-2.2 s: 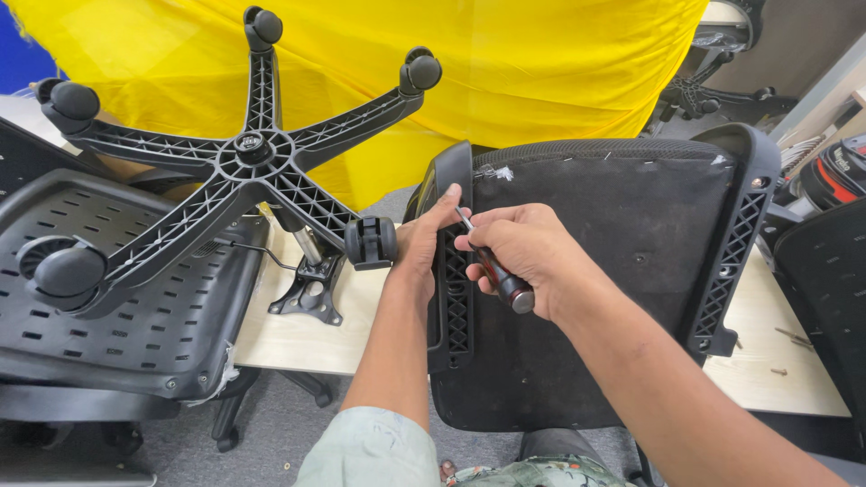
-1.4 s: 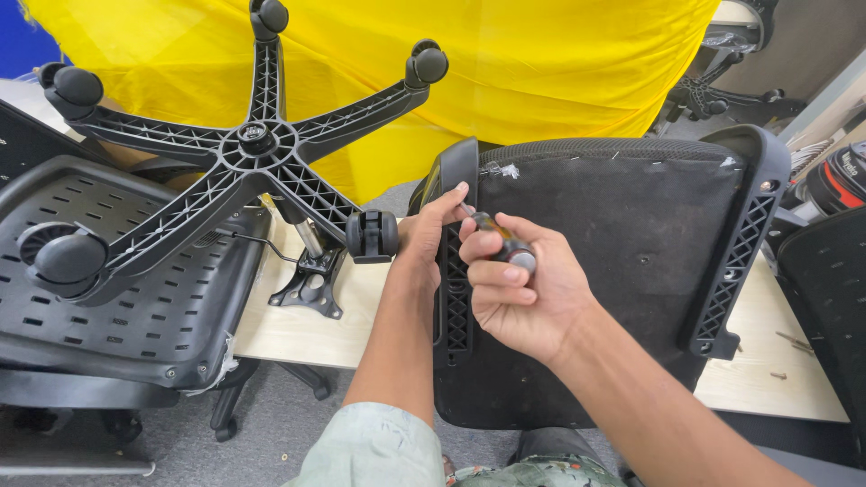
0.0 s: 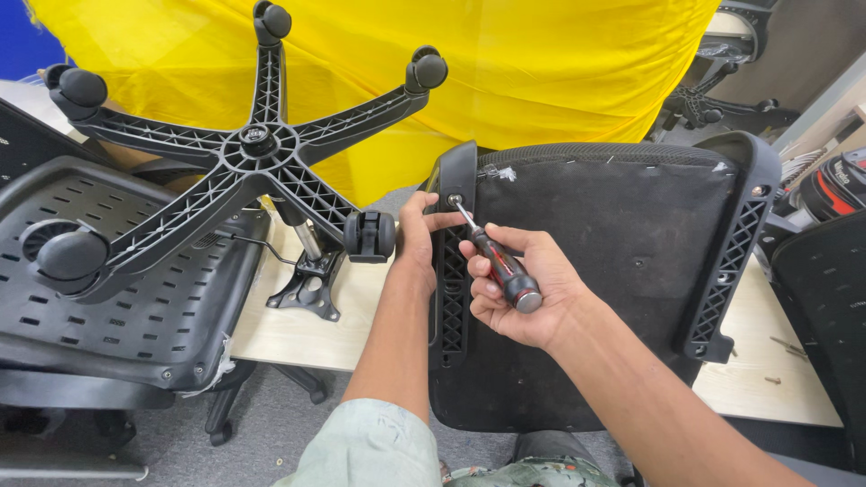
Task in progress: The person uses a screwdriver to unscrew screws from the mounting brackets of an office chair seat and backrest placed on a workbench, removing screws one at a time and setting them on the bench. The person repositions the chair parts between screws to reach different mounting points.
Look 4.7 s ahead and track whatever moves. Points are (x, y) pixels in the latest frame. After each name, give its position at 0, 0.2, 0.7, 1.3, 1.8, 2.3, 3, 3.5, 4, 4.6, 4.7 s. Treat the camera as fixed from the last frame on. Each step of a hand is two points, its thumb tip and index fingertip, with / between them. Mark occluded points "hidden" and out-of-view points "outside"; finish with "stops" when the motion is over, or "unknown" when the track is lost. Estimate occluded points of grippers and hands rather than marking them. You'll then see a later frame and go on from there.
red and black screwdriver: (501, 264) (498, 264) (507, 260) (501, 263) (507, 258) (497, 262) (505, 257) (518, 238) (488, 262) (511, 265) (514, 273)
right hand: (490, 228)/(471, 250) (481, 227)/(473, 251) (483, 224)/(479, 240) (499, 230)/(470, 246) (490, 222)/(482, 239) (490, 222)/(462, 235) (487, 219)/(479, 237) (496, 205)/(481, 217) (468, 221)/(459, 228) (471, 233)/(458, 227) (472, 234)/(457, 228)

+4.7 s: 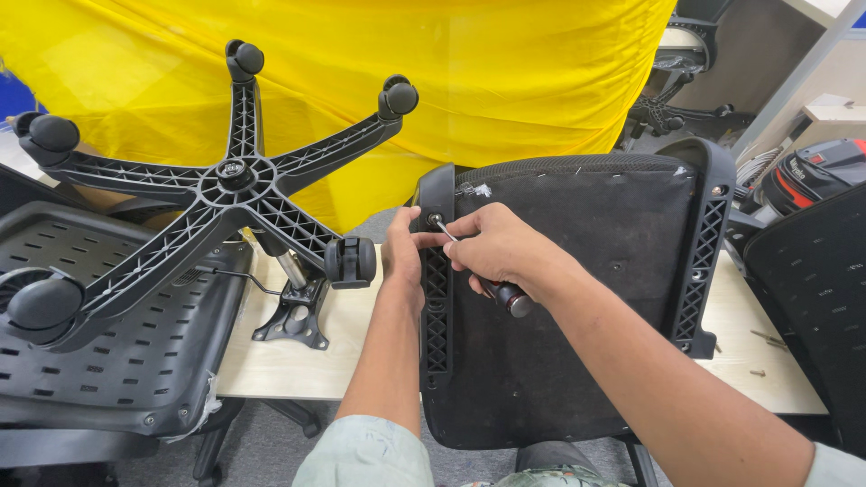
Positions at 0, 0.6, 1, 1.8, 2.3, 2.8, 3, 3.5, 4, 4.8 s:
red and black screwdriver: (494, 283) (490, 313) (471, 289) (456, 280) (481, 281) (480, 280) (478, 286) (481, 289) (482, 285) (483, 293)
left hand: (412, 208)/(446, 239) (422, 209)/(448, 237) (447, 218)/(449, 230) (457, 260)/(408, 240) (451, 246)/(410, 243) (451, 248)/(411, 247) (453, 247)/(411, 245) (450, 246)/(404, 235) (452, 253)/(423, 236) (453, 251)/(422, 236)
right hand: (450, 248)/(436, 243) (452, 258)/(452, 246) (453, 240)/(437, 262) (468, 250)/(429, 264) (480, 253)/(451, 271) (475, 255)/(461, 271) (469, 258)/(462, 276) (465, 259)/(462, 288) (463, 254)/(458, 278) (459, 261)/(469, 283)

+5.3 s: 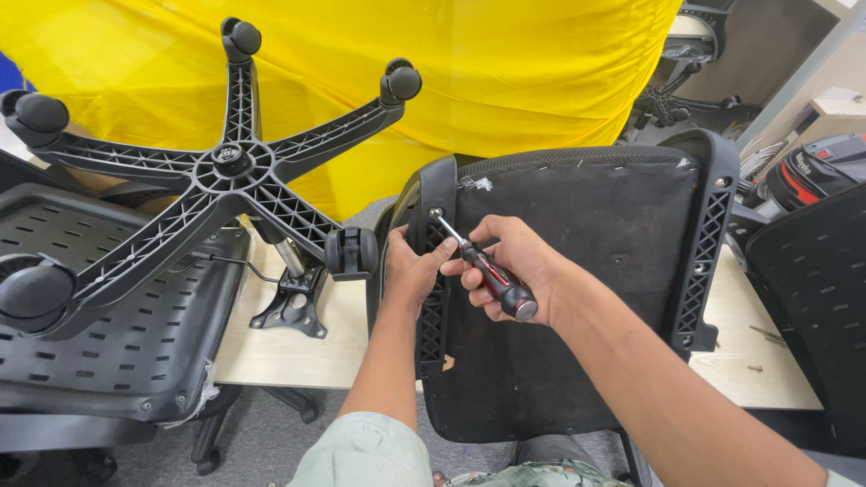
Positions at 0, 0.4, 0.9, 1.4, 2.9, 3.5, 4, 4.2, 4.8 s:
red and black screwdriver: (490, 273) (499, 254) (486, 280) (494, 276) (518, 327) (489, 332) (483, 307) (483, 303) (490, 294)
black office chair seat: (566, 287) (565, 289) (565, 290) (564, 290) (556, 292) (551, 297) stops
black armrest with lattice bracket: (433, 271) (433, 272) (433, 273) (433, 271) (425, 279) (422, 290) stops
left hand: (454, 239)/(416, 225) (454, 247)/(424, 226) (456, 244)/(425, 230) (455, 245)/(424, 229) (401, 213)/(418, 221) (394, 218)/(414, 235) (393, 218)/(412, 235) (391, 219)/(413, 239) (458, 257)/(431, 243)
right hand: (468, 238)/(451, 266) (483, 225)/(471, 238) (456, 248)/(447, 235) (461, 254)/(455, 231) (512, 305)/(501, 309) (479, 301)/(467, 321) (479, 281)/(463, 301) (476, 277)/(461, 295) (483, 264)/(468, 276)

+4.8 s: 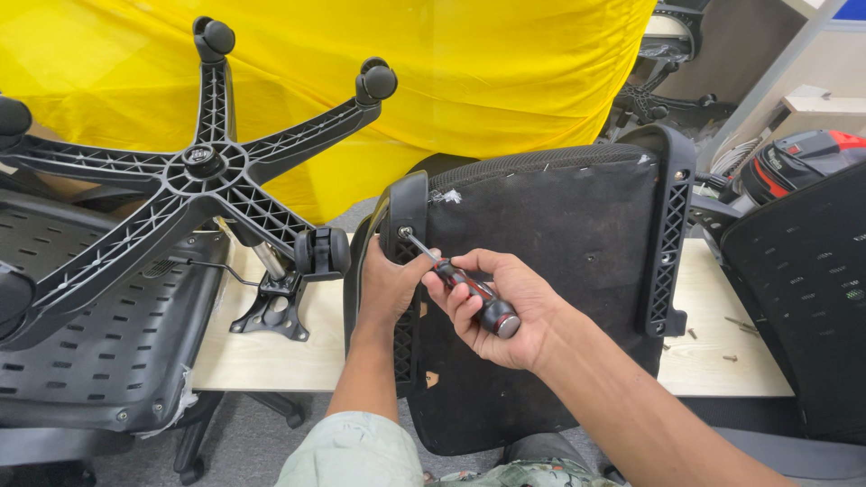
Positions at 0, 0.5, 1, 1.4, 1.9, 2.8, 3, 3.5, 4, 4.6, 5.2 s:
red and black screwdriver: (465, 288) (465, 287) (466, 303) (473, 310) (480, 289) (499, 275) (496, 275) (494, 279) (482, 255) (506, 276) (492, 272)
black office chair seat: (533, 292) (529, 293) (530, 292) (542, 284) stops
black armrest with lattice bracket: (405, 288) (403, 297) (409, 296) (421, 278) (422, 271) (425, 271) stops
left hand: (435, 253)/(409, 240) (436, 258)/(405, 250) (440, 258)/(410, 249) (457, 244)/(422, 227) (458, 240)/(422, 217) stops
right hand: (457, 258)/(443, 271) (462, 260)/(442, 278) (453, 274)/(439, 298) (469, 274)/(442, 301) (467, 252)/(455, 278) (477, 244)/(462, 271) (477, 242)/(455, 272) (462, 256)/(480, 296) (472, 264)/(499, 291) (474, 242)/(474, 276) (475, 249)/(482, 288)

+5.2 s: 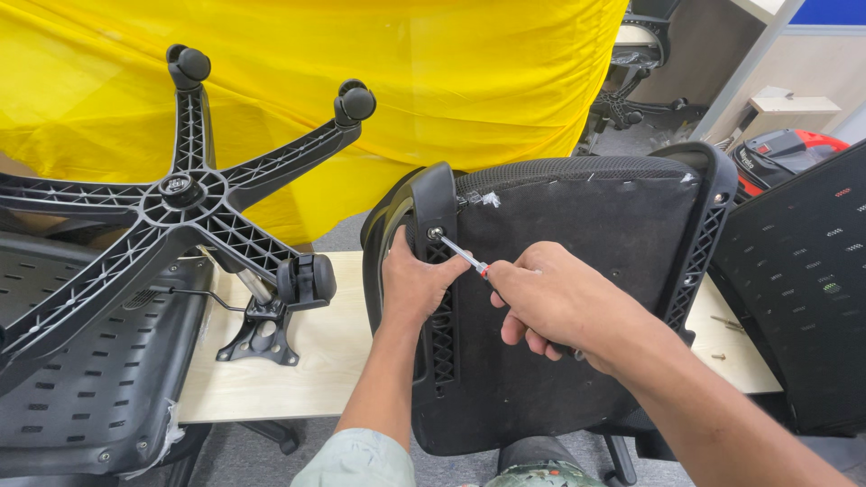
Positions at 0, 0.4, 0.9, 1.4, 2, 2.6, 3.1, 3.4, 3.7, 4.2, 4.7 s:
red and black screwdriver: (511, 296) (495, 271) (493, 263) (491, 261) (488, 259) (483, 263) (515, 300) (502, 309) (507, 301) (502, 319) (504, 316)
right hand: (491, 271)/(501, 313) (495, 282)/(522, 294) (493, 272)/(533, 292) (491, 268)/(535, 284) (491, 263)/(536, 280) (488, 277)/(516, 269) (491, 261)/(469, 292) (491, 267)/(467, 275) (485, 261)/(473, 268) (471, 279)/(456, 252) (465, 265)/(456, 274)

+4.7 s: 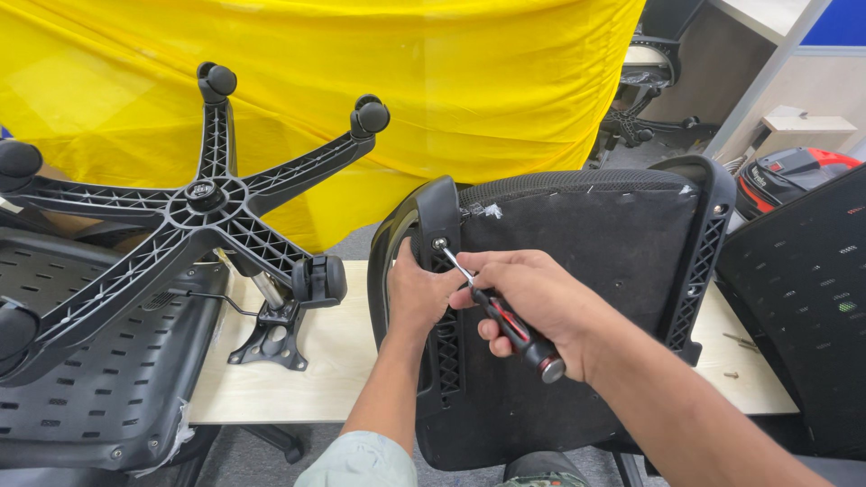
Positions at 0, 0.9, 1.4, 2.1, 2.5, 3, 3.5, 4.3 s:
right hand: (471, 270)/(462, 279) (469, 277)/(452, 261) (467, 269)/(450, 276) (465, 263)/(448, 256) (450, 277)/(449, 250) (452, 272)/(449, 242) (464, 302)/(456, 258) (461, 259)/(445, 275)

